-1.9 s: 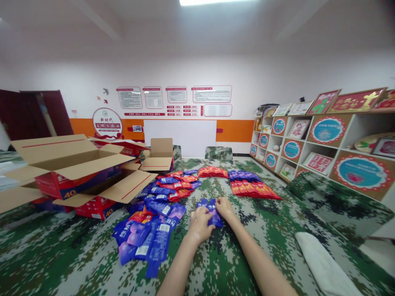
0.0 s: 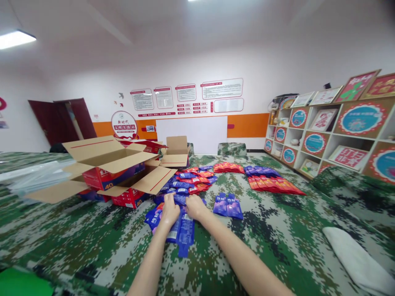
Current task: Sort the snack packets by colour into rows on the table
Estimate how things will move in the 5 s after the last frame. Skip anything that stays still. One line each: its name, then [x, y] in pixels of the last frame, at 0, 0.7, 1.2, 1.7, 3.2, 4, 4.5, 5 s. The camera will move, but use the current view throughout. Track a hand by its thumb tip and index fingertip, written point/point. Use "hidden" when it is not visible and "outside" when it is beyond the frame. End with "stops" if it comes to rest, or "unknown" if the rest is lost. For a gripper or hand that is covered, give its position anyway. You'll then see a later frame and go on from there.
blue-purple snack packet: [180, 200] [201, 198] [239, 202] [244, 208] stops
blue-purple snack packet: [186, 231] [186, 231] [186, 231] [186, 231] hidden [186, 233] [197, 212] [209, 210]
left hand: [174, 206]/[177, 193] [203, 198]/[200, 196] [244, 216]/[233, 192] [243, 220]/[242, 203] [205, 216]/[202, 199] [188, 224]/[189, 210] [200, 201]/[198, 201] [208, 211]/[203, 204]
right hand: [186, 207]/[187, 203] [210, 199]/[211, 206] [239, 192]/[240, 195] [246, 198]/[247, 202] [222, 209]/[218, 196] [193, 226]/[190, 218] [211, 199]/[207, 209] [212, 200]/[215, 206]

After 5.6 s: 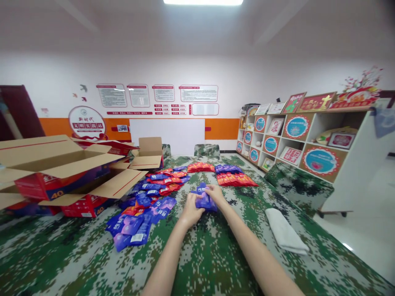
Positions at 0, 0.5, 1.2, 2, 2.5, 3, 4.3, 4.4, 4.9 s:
blue-purple snack packet: [204, 198] [219, 202] [218, 201] stops
blue-purple snack packet: hidden [159, 212] [159, 212] [159, 212] [162, 206] [165, 203] [215, 198] [220, 198] [226, 202]
left hand: [202, 210]/[202, 199] [220, 213]/[216, 203] [220, 211]/[218, 205] [197, 204]/[195, 193] [163, 214]/[160, 197] [166, 208]/[157, 193] [217, 208]/[215, 195] [223, 209]/[220, 195] [231, 213]/[229, 202]

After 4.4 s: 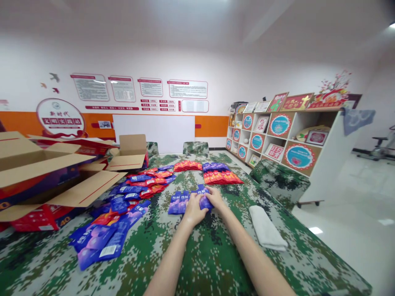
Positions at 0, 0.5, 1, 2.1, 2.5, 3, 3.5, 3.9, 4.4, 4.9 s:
blue-purple snack packet: [204, 198] [210, 202] stops
blue-purple snack packet: [93, 247] [93, 247] [93, 247] [91, 240] [91, 238] [97, 223] [133, 211] [166, 205] [179, 202] [178, 202]
left hand: [207, 210]/[204, 195] [215, 213]/[213, 202] [213, 212]/[213, 203] [113, 224]/[108, 211] [90, 235]/[77, 224] [102, 222]/[76, 208] [139, 223]/[125, 203] [166, 218]/[164, 201] [179, 214]/[177, 199] [178, 214]/[178, 202]
right hand: [207, 195]/[204, 187] [215, 198]/[213, 192] [213, 198]/[209, 193] [136, 215]/[134, 210] [99, 237]/[101, 226] [107, 227]/[105, 222] [143, 206]/[140, 209] [173, 200]/[172, 193] [185, 198]/[185, 195] [184, 199]/[183, 196]

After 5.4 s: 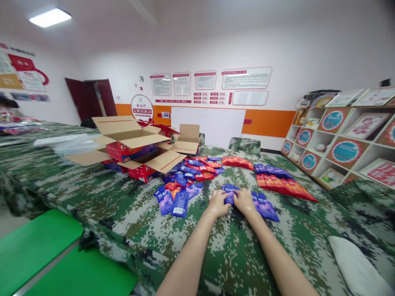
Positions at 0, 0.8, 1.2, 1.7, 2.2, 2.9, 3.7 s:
blue-purple snack packet: [180, 204] [186, 199] [188, 194] [199, 189] [239, 196] stops
left hand: [232, 206]/[231, 196] [192, 216]/[186, 197] [185, 209]/[186, 192] [199, 192]/[196, 178] [238, 209]/[236, 189] [241, 208]/[241, 196] [241, 208]/[242, 199]
right hand: [235, 194]/[235, 191] [193, 202]/[189, 202] [191, 198]/[188, 191] [204, 187]/[201, 188] unknown

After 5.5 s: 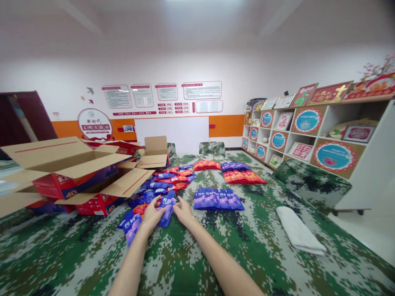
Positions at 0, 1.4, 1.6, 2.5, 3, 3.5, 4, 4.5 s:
blue-purple snack packet: [166, 209] [221, 197] [221, 198] [222, 200] [215, 199] [220, 198] stops
blue-purple snack packet: [131, 228] [131, 228] [131, 228] [131, 228] [131, 228] [136, 232] [135, 228] [155, 217]
left hand: [167, 206]/[161, 196] [224, 209]/[220, 196] [223, 208]/[220, 198] [221, 209]/[222, 202] [209, 204]/[209, 193] [144, 214]/[137, 203] [134, 223]/[127, 210] [155, 208]/[151, 198]
right hand: [175, 207]/[174, 198] [225, 189]/[223, 190] [225, 190]/[223, 192] [218, 192]/[216, 191] [210, 188]/[206, 187] [153, 219]/[154, 217] [136, 234]/[143, 223] [161, 212]/[162, 216]

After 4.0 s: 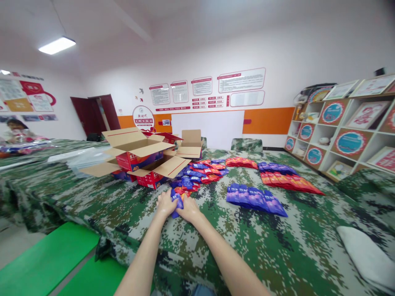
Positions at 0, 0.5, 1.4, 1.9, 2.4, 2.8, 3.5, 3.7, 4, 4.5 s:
blue-purple snack packet: [177, 204] [192, 199] [272, 199] [271, 201] [273, 203] [271, 203] [268, 201] stops
blue-purple snack packet: hidden hidden [188, 183] [188, 183] [188, 183] [188, 183] [188, 185] [188, 185] [188, 182] [196, 177]
left hand: [175, 199]/[171, 189] [192, 191]/[189, 182] [277, 214]/[272, 195] [274, 213]/[273, 202] [273, 210]/[273, 211] [271, 211]/[272, 210] [197, 191]/[198, 182] [191, 192]/[193, 182] [189, 187]/[193, 188] [196, 176]/[198, 173]
right hand: [178, 209]/[182, 201] [198, 196]/[198, 200] [276, 194]/[272, 191] [274, 195]/[272, 194] [269, 196]/[263, 192] [268, 196]/[262, 193] [206, 185]/[202, 185] [197, 189]/[194, 189] [196, 191]/[191, 188] [199, 178]/[198, 182]

